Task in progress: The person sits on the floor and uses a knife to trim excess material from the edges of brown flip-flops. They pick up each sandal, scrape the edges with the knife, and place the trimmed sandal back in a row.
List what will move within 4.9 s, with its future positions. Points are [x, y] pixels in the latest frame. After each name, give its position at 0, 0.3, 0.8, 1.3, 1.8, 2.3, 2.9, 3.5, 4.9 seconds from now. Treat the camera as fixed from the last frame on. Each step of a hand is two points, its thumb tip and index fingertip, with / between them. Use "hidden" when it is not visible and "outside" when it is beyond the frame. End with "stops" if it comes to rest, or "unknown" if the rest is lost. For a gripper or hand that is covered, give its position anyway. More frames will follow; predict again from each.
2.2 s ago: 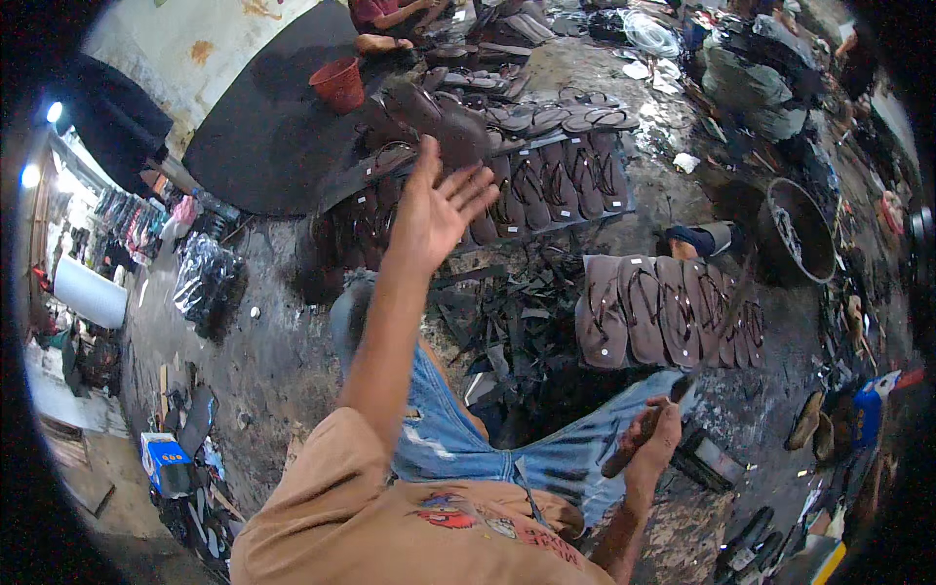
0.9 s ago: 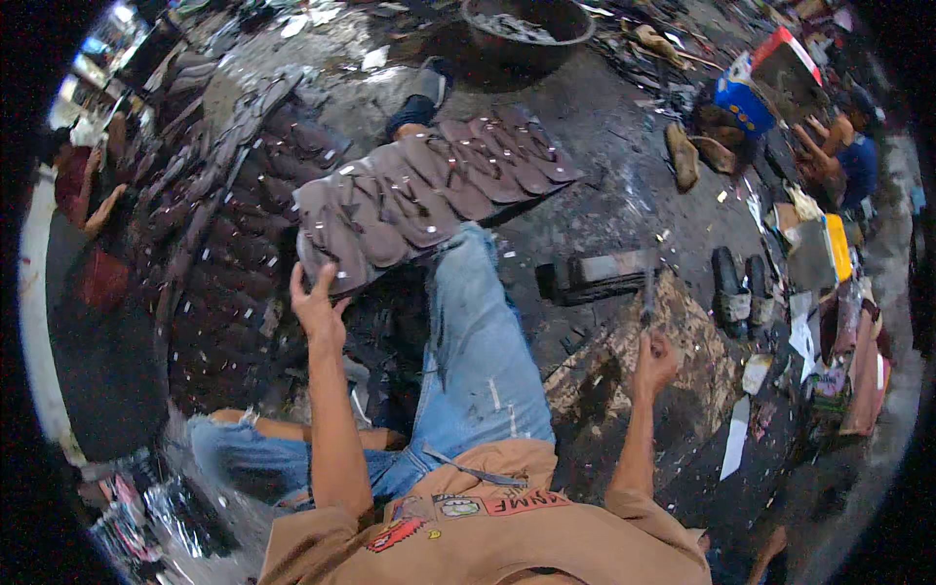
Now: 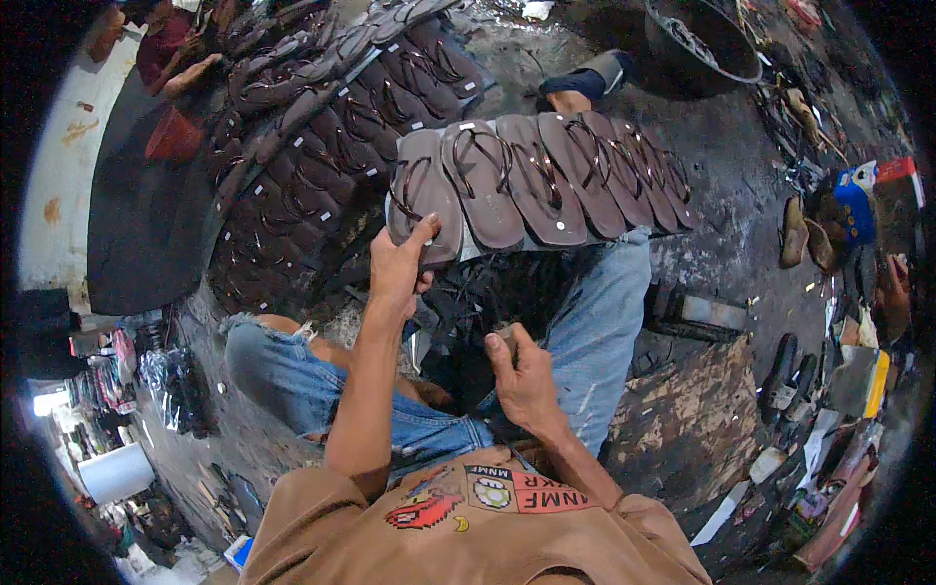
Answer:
long-bladed knife: [502, 322] [493, 301] [459, 237] [432, 184] [448, 130] [439, 368] [299, 317] [431, 219] [292, 201]
sheet of brown flip-flops: [544, 181] [542, 180] [549, 177] [581, 179] stops
brown flip-flop: [424, 197] [430, 188] [438, 189] [397, 255] [384, 371] [326, 440] [338, 432] [288, 262] [316, 352]
brown flip-flop: [481, 184] [486, 181] [491, 182] [497, 205] stops
left hand: [437, 215]/[426, 229] [441, 214]/[427, 222] [452, 221]/[435, 224] [385, 340]/[380, 305] [341, 315]/[343, 275] [299, 348]/[333, 331] [330, 346]/[346, 323] [309, 235]/[328, 213] [358, 399]/[367, 367]
right hand: [490, 342]/[498, 342] [485, 314]/[493, 315] [468, 265]/[475, 262] [409, 195]/[413, 207] [407, 321]/[419, 288] [512, 430]/[514, 416] [355, 307]/[342, 272] [489, 327]/[490, 322] [371, 245]/[391, 242]

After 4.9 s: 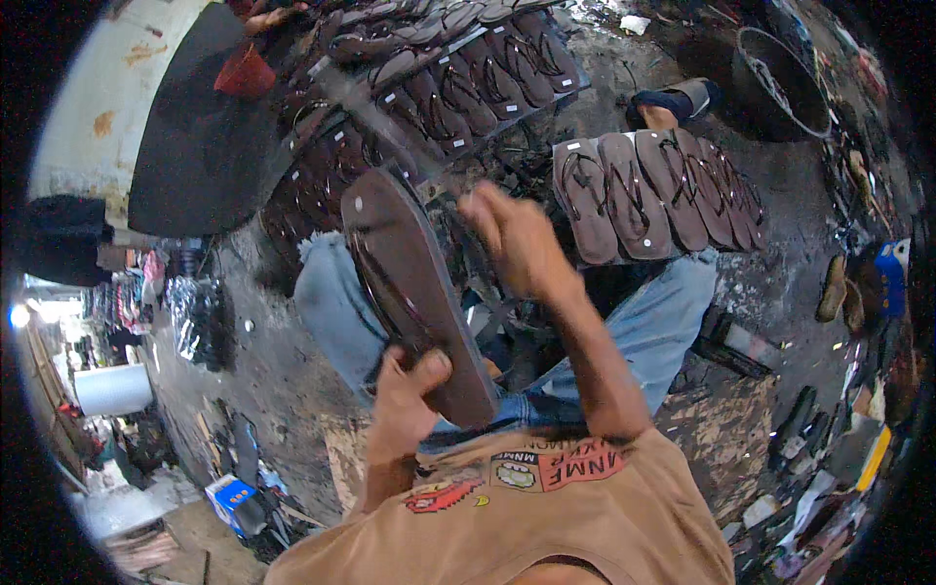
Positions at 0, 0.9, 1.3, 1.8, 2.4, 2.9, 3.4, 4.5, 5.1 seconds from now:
long-bladed knife: [398, 146] [520, 376] [495, 237] [504, 419] [649, 222] [540, 347] [498, 313] [665, 290] [583, 272]
sheet of brown flip-flops: [658, 195] [658, 195] [658, 195] [658, 195] [658, 195] [658, 195] [658, 195] [661, 195] [626, 190]
brown flip-flop: [414, 292] [459, 380] [458, 367] [436, 444] [388, 190] [408, 277] [416, 282] hidden hidden
brown flip-flop: [585, 202] [585, 202] [585, 202] [585, 202] [585, 202] [585, 202] [585, 202] [585, 201] [535, 176]
brown flip-flop: [633, 196] [633, 196] [633, 196] [633, 196] [633, 196] [633, 196] [633, 196] [630, 198] [587, 187]
left hand: [437, 352]/[446, 323] [421, 305]/[438, 293] [441, 300]/[444, 274] [459, 435]/[451, 389] [431, 321]/[437, 303] [430, 329]/[440, 305] [456, 348]/[452, 319] [615, 217]/[585, 217] [539, 180]/[536, 200]
right hand: [472, 206]/[487, 209] [571, 453]/[573, 434] [510, 264]/[507, 265] [574, 475]/[575, 454] [647, 287]/[627, 294] [586, 445]/[589, 428] [548, 389]/[556, 379] [632, 321]/[652, 318] [572, 332]/[572, 339]

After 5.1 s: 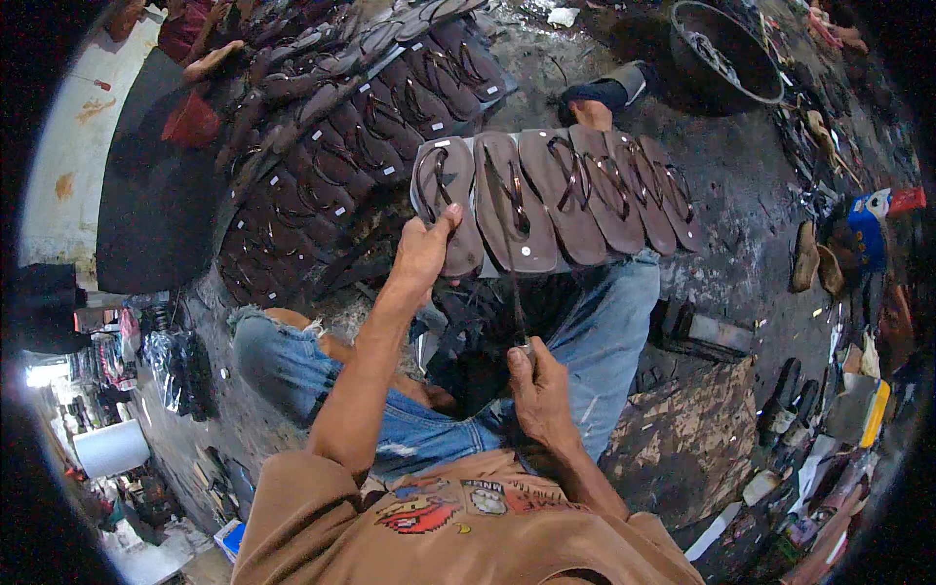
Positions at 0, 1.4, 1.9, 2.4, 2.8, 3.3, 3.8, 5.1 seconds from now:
long-bladed knife: [516, 292] hidden [468, 166] [455, 192] [453, 423] [346, 302] [417, 382] [448, 365]
sheet of brown flip-flops: [556, 197] [556, 199] [596, 201] stops
brown flip-flop: [448, 205] [449, 213] [426, 270] [345, 414] [343, 437] [353, 428] [343, 468] [315, 348]
brown flip-flop: [512, 202] [515, 205] [531, 221] stops
left hand: [458, 205]/[461, 224] [460, 216]/[468, 234] [433, 299]/[427, 286] [325, 317]/[343, 301] [303, 354]/[332, 340] [339, 365]/[351, 339] [346, 475]/[348, 427] [366, 371]/[373, 349]
right hand: [511, 356]/[515, 360] [477, 250]/[486, 226] [461, 200]/[457, 213] [466, 342]/[459, 328] [508, 485]/[512, 468] [434, 371]/[448, 358] [524, 449]/[515, 426] [527, 434]/[523, 426]

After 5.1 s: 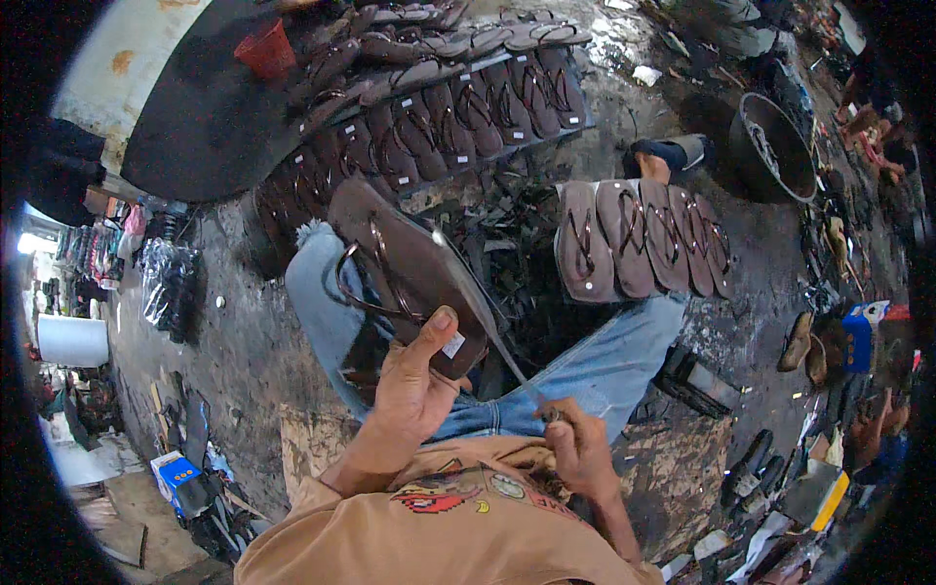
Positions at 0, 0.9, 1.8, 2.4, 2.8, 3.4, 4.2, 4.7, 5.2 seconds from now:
long-bladed knife: [497, 341] [402, 241] [542, 275] [418, 267] [610, 337] [499, 300] [698, 332] [593, 273] [563, 268]
sheet of brown flip-flops: [643, 240] [643, 240] [643, 240] [643, 240] [643, 240] [643, 240] [640, 237] [622, 219] [631, 217]
brown flip-flop: [408, 278] [408, 290] [407, 373] [442, 392] [401, 218] [408, 273] hidden hidden hidden
brown flip-flop: [584, 241] [584, 241] [584, 241] [584, 241] [584, 241] [584, 241] [581, 241] [548, 196] [566, 191]
left hand: [443, 318]/[446, 301] [444, 368]/[436, 329] [396, 280]/[421, 279] [463, 341]/[465, 321] [421, 240]/[427, 220] [448, 317]/[449, 290] [599, 264]/[545, 256] [557, 217]/[536, 217] [563, 210]/[550, 213]
right hand: [558, 419]/[549, 414] [469, 300]/[473, 300] [542, 362]/[536, 355] [505, 303]/[509, 310] [611, 347]/[593, 334] [558, 382]/[568, 372] [688, 356]/[659, 356] [577, 332]/[570, 343] [558, 282]/[559, 291]

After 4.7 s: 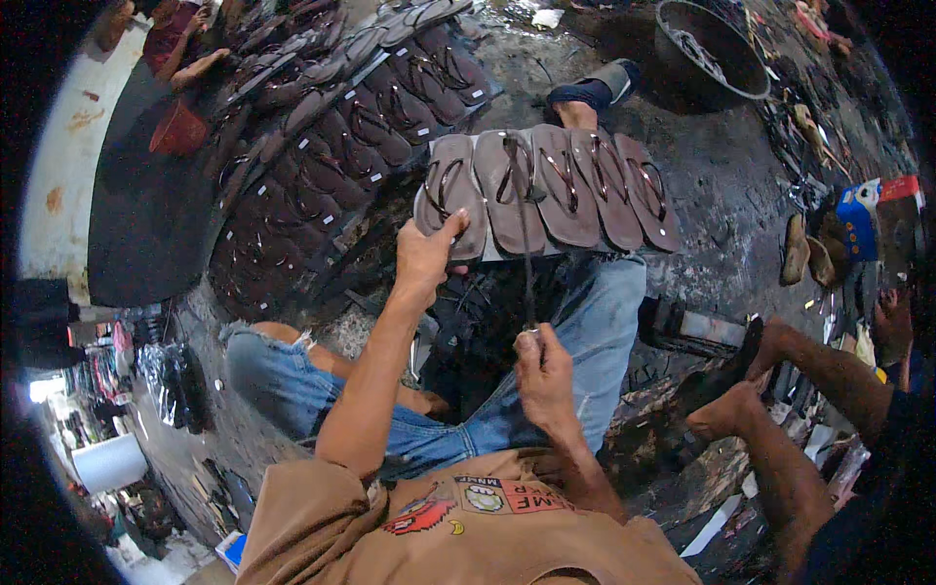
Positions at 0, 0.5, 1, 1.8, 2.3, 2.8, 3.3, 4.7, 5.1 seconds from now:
long-bladed knife: [528, 263] [503, 261] [519, 218] [566, 88] [499, 371] [441, 360] [325, 319] [419, 338] [359, 314]
sheet of brown flip-flops: [547, 190] [558, 184] [577, 189] [592, 183] stops
brown flip-flop: [452, 197] [471, 185] [499, 183] [409, 330] [261, 503] [278, 469] [292, 439] [267, 391] [294, 384]
left hand: [472, 214]/[456, 218] [472, 206]/[464, 212] [483, 213]/[470, 209] [438, 373]/[410, 319] [281, 338]/[323, 349] [332, 361]/[354, 346] [347, 356]/[356, 338] [373, 376]/[369, 344] [392, 411]/[383, 364]
right hand: [526, 334]/[525, 344] [498, 280]/[508, 284] [484, 253]/[487, 237] [469, 221]/[465, 215] [509, 387]/[496, 377] [497, 422]/[511, 413] [384, 325]/[405, 321] [504, 400]/[519, 385] [437, 377]/[438, 354]

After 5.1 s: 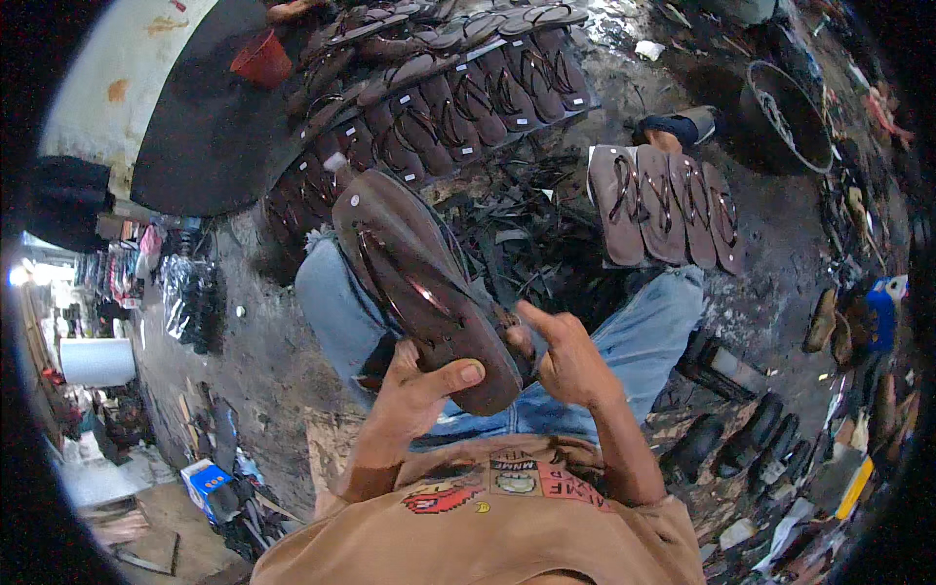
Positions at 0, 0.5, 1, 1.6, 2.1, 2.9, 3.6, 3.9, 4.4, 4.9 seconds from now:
long-bladed knife: [446, 263] [457, 159] [511, 333] [482, 233] [493, 412] [650, 244] [481, 313] [569, 231] [707, 334] [591, 216]
sheet of brown flip-flops: [663, 208] [663, 208] [663, 208] [663, 208] [663, 208] [663, 208] [663, 208] [663, 208] [667, 206] [555, 188]
brown flip-flop: [424, 290] [421, 310] [432, 365] [439, 362] [430, 440] [359, 234] [401, 284] [405, 231] hidden hidden
left hand: [467, 360]/[464, 315] [477, 412]/[465, 367] [386, 275]/[411, 270] [428, 296]/[432, 271] [455, 430]/[452, 379] [407, 291]/[406, 261] [446, 349]/[442, 315] [431, 316]/[416, 274] [638, 221]/[595, 220] [490, 211]/[483, 229]
right hand: [509, 341]/[511, 321] [469, 214]/[456, 234] [560, 400]/[548, 395] [500, 256]/[499, 260] [559, 470]/[557, 447] [632, 317]/[609, 315] [541, 387]/[555, 374] [566, 295]/[554, 305] [697, 355]/[672, 359] [580, 293]/[579, 294]

